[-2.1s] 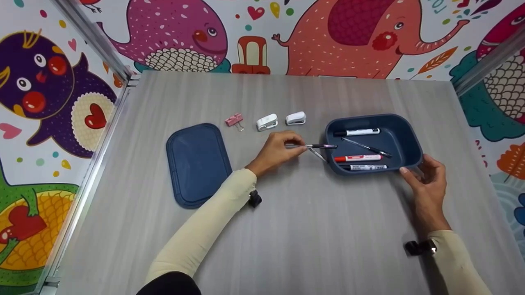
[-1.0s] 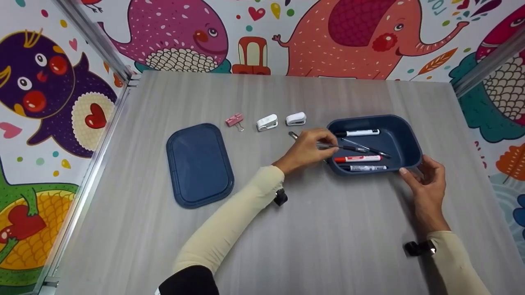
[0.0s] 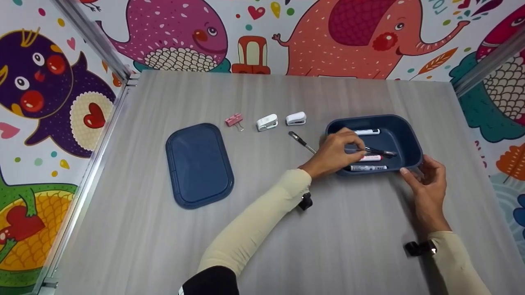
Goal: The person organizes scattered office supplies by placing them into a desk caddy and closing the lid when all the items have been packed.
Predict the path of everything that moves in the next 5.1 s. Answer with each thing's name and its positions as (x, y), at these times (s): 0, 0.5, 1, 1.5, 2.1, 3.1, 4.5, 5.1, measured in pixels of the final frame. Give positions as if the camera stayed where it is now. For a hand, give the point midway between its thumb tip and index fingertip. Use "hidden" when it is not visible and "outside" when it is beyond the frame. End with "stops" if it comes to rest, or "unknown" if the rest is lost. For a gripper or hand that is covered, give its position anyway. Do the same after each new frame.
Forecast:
clear pen with dark blue grip: (372, 151) (381, 145) (388, 144) (381, 149) (371, 157) (360, 152) stops
left hand: (365, 156) (374, 150) (383, 148) (379, 153) (375, 149) (346, 149) (307, 146) (301, 145)

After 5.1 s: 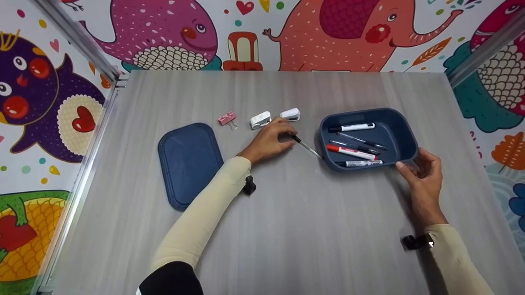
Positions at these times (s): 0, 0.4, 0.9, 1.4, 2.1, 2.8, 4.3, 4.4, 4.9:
clear pen with black cap: (304, 145) (304, 145) (304, 147) (302, 157) (294, 149) (294, 143) (321, 134) (322, 134) (326, 133)
left hand: (296, 142) (296, 141) (296, 146) (296, 157) (287, 154) (287, 148) (314, 139) (315, 139) (319, 138)

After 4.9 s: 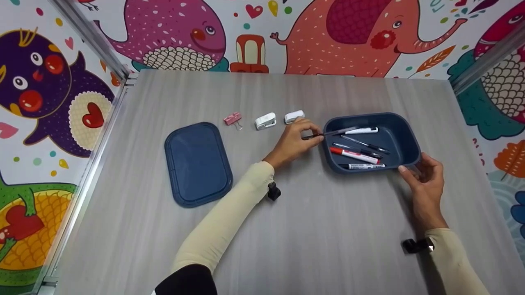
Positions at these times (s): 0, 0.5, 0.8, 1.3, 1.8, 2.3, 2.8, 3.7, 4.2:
clear pen with black cap: (330, 134) (336, 134) (339, 136) (342, 137) (344, 139) (345, 141) (347, 142) (364, 145) (367, 147)
left hand: (323, 140) (328, 141) (331, 143) (334, 144) (335, 145) (337, 146) (338, 147) (354, 150) (359, 151)

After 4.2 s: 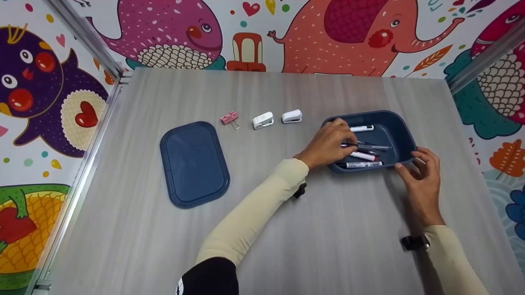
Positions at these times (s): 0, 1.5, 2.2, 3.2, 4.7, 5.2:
clear pen with black cap: (365, 147) (354, 161) stops
left hand: (357, 150) (347, 149) (327, 143) (285, 133) (232, 123) (227, 124)

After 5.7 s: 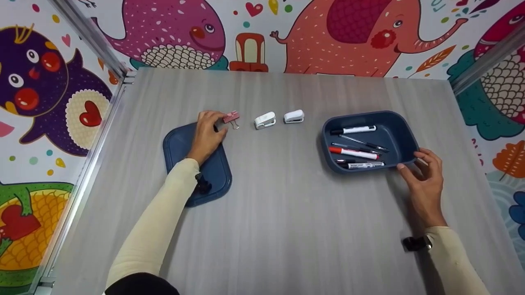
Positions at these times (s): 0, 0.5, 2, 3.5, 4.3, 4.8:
pink binder clip: (231, 117) (231, 117) (231, 116) (269, 125) (290, 128) (303, 128)
left hand: (227, 126) (226, 126) (226, 122) (263, 130) (284, 132) (296, 134)

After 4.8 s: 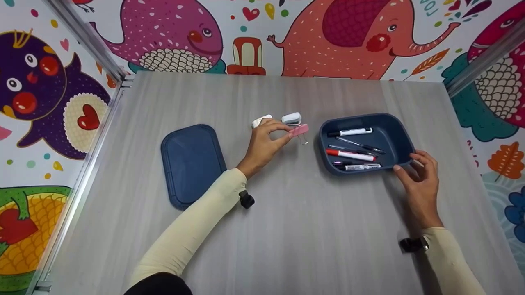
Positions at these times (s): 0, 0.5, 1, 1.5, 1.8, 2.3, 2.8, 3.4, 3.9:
pink binder clip: (299, 130) (309, 133) (325, 136) (340, 143) (349, 147) (359, 149) (374, 150) (385, 150) (390, 154)
left hand: (293, 136) (303, 138) (318, 142) (332, 148) (340, 151) (350, 152) (366, 153) (377, 152) (382, 156)

